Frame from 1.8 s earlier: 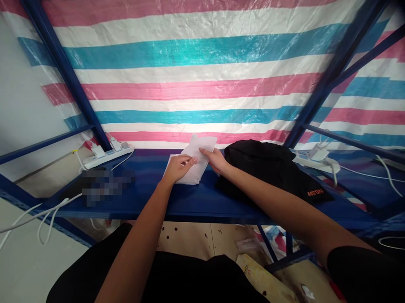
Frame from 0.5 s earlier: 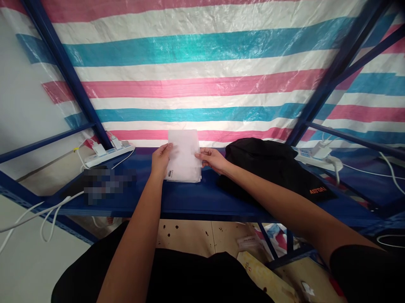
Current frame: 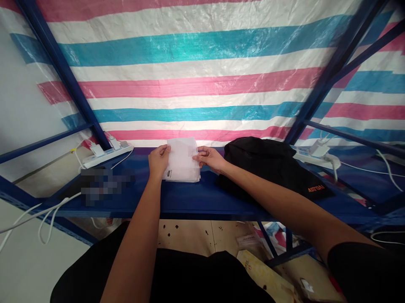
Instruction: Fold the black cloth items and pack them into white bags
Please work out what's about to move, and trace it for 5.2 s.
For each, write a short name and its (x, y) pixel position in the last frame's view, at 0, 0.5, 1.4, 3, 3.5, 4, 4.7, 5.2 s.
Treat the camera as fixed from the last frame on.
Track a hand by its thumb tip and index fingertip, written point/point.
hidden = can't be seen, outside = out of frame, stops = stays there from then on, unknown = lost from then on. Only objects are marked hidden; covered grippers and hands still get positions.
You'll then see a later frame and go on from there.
translucent white bag: (182, 157) (183, 147) (183, 167) (188, 149) (188, 157) (188, 162) (186, 161) (186, 159)
stack of white bags: (182, 177) (182, 177) (183, 169) (188, 152) (188, 160) (189, 164) (186, 164) (191, 169)
left hand: (171, 148)/(169, 146) (170, 145)/(170, 142) (173, 159)/(166, 158) (177, 148)/(179, 148) (177, 155)/(175, 150) (177, 160)/(173, 152) (178, 161)/(177, 156) (175, 157)/(171, 146)
right hand: (193, 158)/(195, 153) (195, 154)/(195, 150) (198, 160)/(196, 154) (199, 147)/(198, 149) (195, 153)/(196, 156) (194, 157)/(198, 152) (197, 174)/(195, 172) (197, 165)/(195, 158)

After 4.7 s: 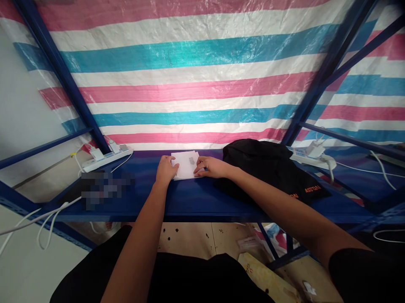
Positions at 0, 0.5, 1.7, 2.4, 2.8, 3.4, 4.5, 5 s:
translucent white bag: (185, 164) (185, 162) (185, 152) (186, 152) (186, 150) (177, 156) (190, 164) (176, 163)
stack of white bags: (185, 167) (189, 171) (189, 171) (189, 171) (189, 171) (189, 171) (193, 166) (177, 166)
black cloth item: (258, 166) (258, 166) (258, 166) (258, 166) (258, 166) (258, 166) (257, 173) (245, 152)
left hand: (177, 164)/(176, 159) (174, 159)/(170, 149) (184, 155)/(178, 148) (185, 156)/(182, 150) (184, 155)/(181, 150) (172, 152)/(166, 147) (182, 165)/(182, 162) (200, 174)/(199, 172)
right hand: (196, 177)/(194, 175) (196, 168)/(194, 161) (200, 151)/(201, 147) (198, 155)/(199, 153) (198, 154)/(195, 154) (195, 161)/(190, 152) (267, 145)/(269, 140) (234, 115)/(236, 104)

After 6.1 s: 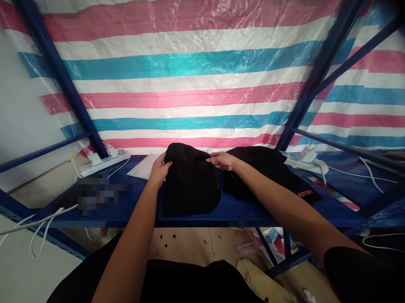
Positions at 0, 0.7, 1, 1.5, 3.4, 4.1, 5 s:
black cloth item: (191, 178) (191, 181) (189, 182) (189, 181) (194, 168) stops
left hand: (174, 162)/(172, 150) (231, 190)/(229, 173) (220, 183)/(225, 175) (226, 183)/(219, 183) (186, 169)/(187, 163) (188, 172)/(182, 154) (186, 158)/(185, 154)
right hand: (205, 161)/(210, 157) (210, 153)/(212, 158) (212, 152)/(212, 156) (207, 161)/(208, 155) unknown

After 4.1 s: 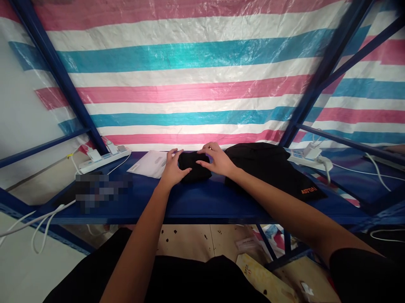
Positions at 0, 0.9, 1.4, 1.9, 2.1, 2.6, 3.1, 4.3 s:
left hand: (190, 168)/(184, 151) (188, 155)/(186, 151) (192, 164)/(181, 155) (195, 166)/(190, 158) (196, 174)/(199, 163) (193, 166)/(196, 167) (189, 164)/(193, 159) (194, 174)/(196, 164)
right hand: (199, 166)/(197, 154) (200, 160)/(202, 147) (199, 173)/(194, 159) (202, 170)/(193, 164) (201, 169)/(196, 165) (199, 174)/(191, 162) (197, 172)/(194, 164) (198, 167)/(195, 162)

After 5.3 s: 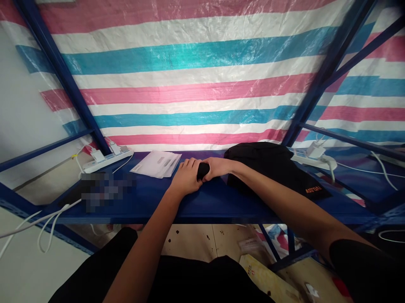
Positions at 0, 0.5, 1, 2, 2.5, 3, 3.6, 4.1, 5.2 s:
translucent white bag: (155, 163) (155, 163) (155, 163) (154, 161) (154, 159) (158, 159) (178, 163) (184, 163) (190, 167)
black cloth item: (202, 170) (202, 170) (201, 165) (204, 155) (202, 157) (202, 156) (197, 157) stops
left hand: (200, 178)/(202, 165) (196, 173)/(197, 166) (198, 172)/(199, 156) (162, 164)/(163, 168) (161, 159)/(160, 161) (164, 161)/(163, 162) (180, 169)/(183, 151) (189, 168)/(191, 149) (196, 168)/(196, 154)
right hand: (203, 182)/(201, 174) (204, 181)/(196, 166) (205, 170)/(202, 161) (207, 161)/(205, 149) (204, 163)/(203, 151) (204, 161)/(204, 150) (201, 164)/(197, 152) (206, 164)/(192, 167) (204, 163)/(200, 157)

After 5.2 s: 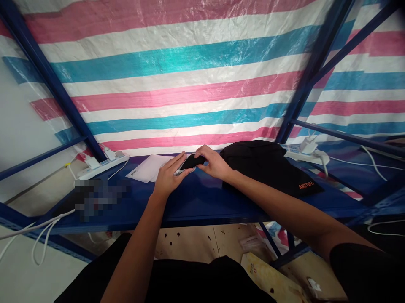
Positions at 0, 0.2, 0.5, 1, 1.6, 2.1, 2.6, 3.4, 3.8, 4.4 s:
translucent white bag: (183, 170) (185, 171) (183, 170) (183, 172) (185, 172) (184, 170) (187, 170) (188, 173) (193, 167) (190, 167)
black cloth item: (190, 162) (193, 164) (190, 164) (189, 165) (189, 167) (185, 172) (188, 173) (188, 176) (193, 169) (190, 169)
left hand: (190, 170)/(189, 156) (188, 167)/(193, 163) (183, 163)/(188, 160) (189, 170)/(189, 160) (188, 169)/(190, 162) (181, 162)/(182, 162) (185, 164)/(184, 165) (190, 171)/(195, 166) (186, 165)/(190, 163) (174, 157)/(170, 169)
right hand: (199, 164)/(194, 159) (197, 166)/(196, 164) (193, 167)/(192, 166) (193, 167)/(193, 161) (195, 166)/(193, 167) (191, 175)/(187, 165) (197, 166)/(196, 166) (190, 175)/(183, 170) (203, 157)/(202, 157) (201, 157)/(201, 159)

